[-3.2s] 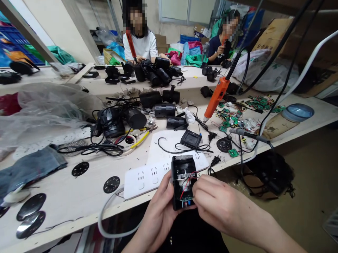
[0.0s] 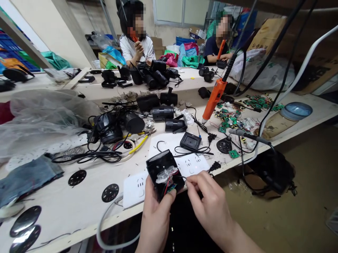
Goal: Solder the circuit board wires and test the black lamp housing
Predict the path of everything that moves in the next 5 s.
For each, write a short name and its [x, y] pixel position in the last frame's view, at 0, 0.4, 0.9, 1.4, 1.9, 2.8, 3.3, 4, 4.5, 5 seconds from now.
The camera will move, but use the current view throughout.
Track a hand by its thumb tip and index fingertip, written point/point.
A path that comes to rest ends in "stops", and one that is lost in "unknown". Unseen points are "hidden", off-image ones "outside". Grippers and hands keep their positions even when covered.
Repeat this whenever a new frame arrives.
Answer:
black lamp housing: hidden [161, 174] [165, 173] [169, 175] [172, 180] [193, 211] [186, 208] [183, 208] [173, 200] [179, 206]
right hand: [192, 182]/[187, 187] [179, 181]/[178, 188] [180, 186]/[177, 188] [191, 195]/[182, 194] [194, 210]/[189, 204] [216, 212]/[198, 204] [200, 231]/[192, 239] [201, 219]/[186, 207] [186, 209]/[171, 206] [203, 207]/[190, 202]

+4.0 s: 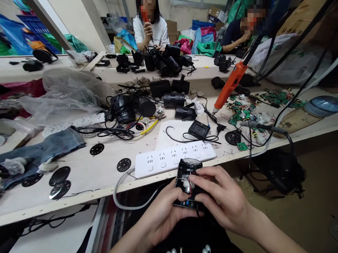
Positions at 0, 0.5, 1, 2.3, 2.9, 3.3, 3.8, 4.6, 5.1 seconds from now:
black lamp housing: [188, 183] [179, 175] [184, 180] [183, 172] [183, 169] [210, 181] [217, 186] [212, 188] [209, 190]
black power cord with plug: hidden hidden [192, 210] hidden hidden hidden [230, 209] [226, 215] [257, 223]
left hand: [190, 197]/[196, 179] [183, 188]/[184, 182] [186, 192]/[192, 178] [189, 181]/[183, 164] [191, 180]/[180, 162] [214, 195]/[212, 178] [218, 195]/[220, 189] [211, 194]/[219, 195] [208, 196]/[216, 197]
right hand: [204, 193]/[191, 180] [191, 183]/[178, 179] [206, 184]/[196, 177] [208, 201]/[202, 187] [198, 191]/[195, 196] [225, 217]/[218, 216] [234, 215]/[226, 209] [221, 208]/[215, 203] [236, 190]/[233, 182]

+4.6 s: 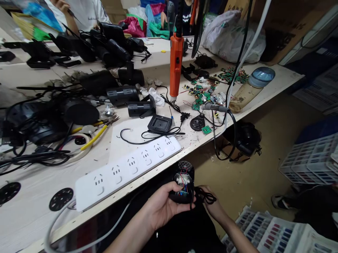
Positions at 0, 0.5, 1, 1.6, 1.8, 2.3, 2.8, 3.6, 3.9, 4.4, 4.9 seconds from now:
black lamp housing: [183, 183] [181, 186] [187, 181] [186, 179] [185, 179] [186, 176] [188, 180] [185, 178] [185, 178] [185, 180] [184, 181]
black power cord with plug: [205, 197] [223, 204] [197, 160] [198, 160] [199, 160] [190, 156] [186, 156] [183, 154] [182, 154] [180, 153] [179, 153]
left hand: [182, 190]/[190, 188] [180, 193]/[189, 190] [184, 186]/[192, 183] [181, 178]/[189, 176] [180, 176]/[188, 175] [177, 169]/[190, 176] [182, 174]/[192, 178] [179, 172]/[188, 177] [179, 173]/[188, 177] [179, 175]/[187, 179] [178, 176]/[186, 180]
right hand: [200, 193]/[195, 191] [205, 176]/[201, 170] [171, 140]/[166, 144] [172, 137]/[167, 140] [173, 140]/[168, 143] [171, 142]/[168, 147] [170, 140]/[170, 146] [169, 140]/[169, 145] [169, 139]/[169, 145] stops

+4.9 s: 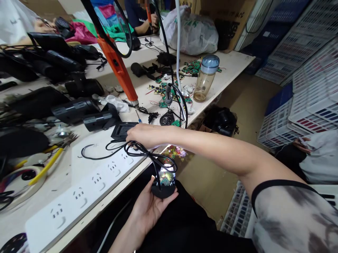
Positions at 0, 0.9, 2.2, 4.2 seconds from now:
black lamp housing: [164, 180] [165, 183] [163, 182] [62, 177]
black power cord with plug: [148, 155] [146, 155] [145, 155] [30, 229]
left hand: [157, 177]/[167, 179] [157, 179]/[167, 181] [157, 180]/[166, 181] [38, 171]/[62, 159]
right hand: [134, 143]/[135, 148] [137, 140]/[134, 146] [136, 140]/[135, 143] [102, 180]/[104, 186]

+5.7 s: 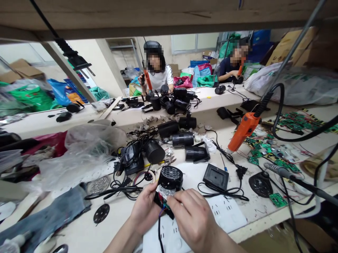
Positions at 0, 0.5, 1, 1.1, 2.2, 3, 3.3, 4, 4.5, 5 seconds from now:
black lamp housing: [168, 189] [168, 190] [167, 207] [167, 208] [161, 215] [170, 217] [170, 220] [169, 230] [169, 229] [173, 228]
black power cord with plug: [160, 233] [162, 235] outside outside outside outside outside outside outside outside
crumpled white tissue: [209, 145] [209, 145] [209, 145] [209, 145] [209, 145] [209, 145] [209, 145] [211, 138] [208, 130] [184, 176]
left hand: [163, 181]/[172, 182] [160, 183]/[167, 177] [156, 202]/[168, 193] [156, 204]/[166, 195] [155, 216]/[144, 233] [162, 208]/[168, 201] [164, 207]/[174, 212] [160, 215]/[175, 208] [167, 218]/[181, 215] [169, 214]/[179, 207]
right hand: [178, 203]/[166, 200] [183, 200]/[170, 198] [182, 213]/[171, 210] [181, 215]/[170, 213] [166, 247]/[156, 240] [190, 220]/[180, 223] [212, 188]/[206, 189] [208, 132]/[212, 131] [208, 130]/[206, 130] [190, 178]/[185, 183]

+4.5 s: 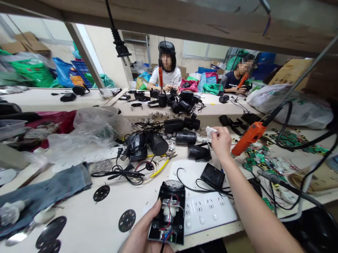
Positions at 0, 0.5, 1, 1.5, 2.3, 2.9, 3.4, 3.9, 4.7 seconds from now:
black lamp housing: [169, 212] [173, 211] [175, 211] [177, 211] [177, 207] [182, 213] [180, 211] [183, 213] [181, 210]
black power cord with plug: [162, 248] [165, 249] [166, 250] [166, 251] [164, 248] [168, 251] [166, 249] [169, 250] [169, 248]
crumpled white tissue: [211, 132] [188, 168] [177, 181] [182, 182] [189, 185] [183, 186] [186, 183] [185, 186] [184, 186]
left hand: [169, 201]/[180, 203] [171, 198]/[178, 196] [173, 198]/[179, 195] [175, 198]/[180, 194] [176, 191]/[179, 187] [182, 195]/[181, 187] [183, 193]/[183, 187] stops
right hand: [212, 132]/[210, 131] [196, 168]/[191, 172] [181, 175]/[177, 179] [188, 185]/[175, 188] [190, 184]/[181, 187] [188, 182]/[189, 192] [195, 189]/[194, 197] [188, 184]/[189, 189] [190, 182]/[188, 188]

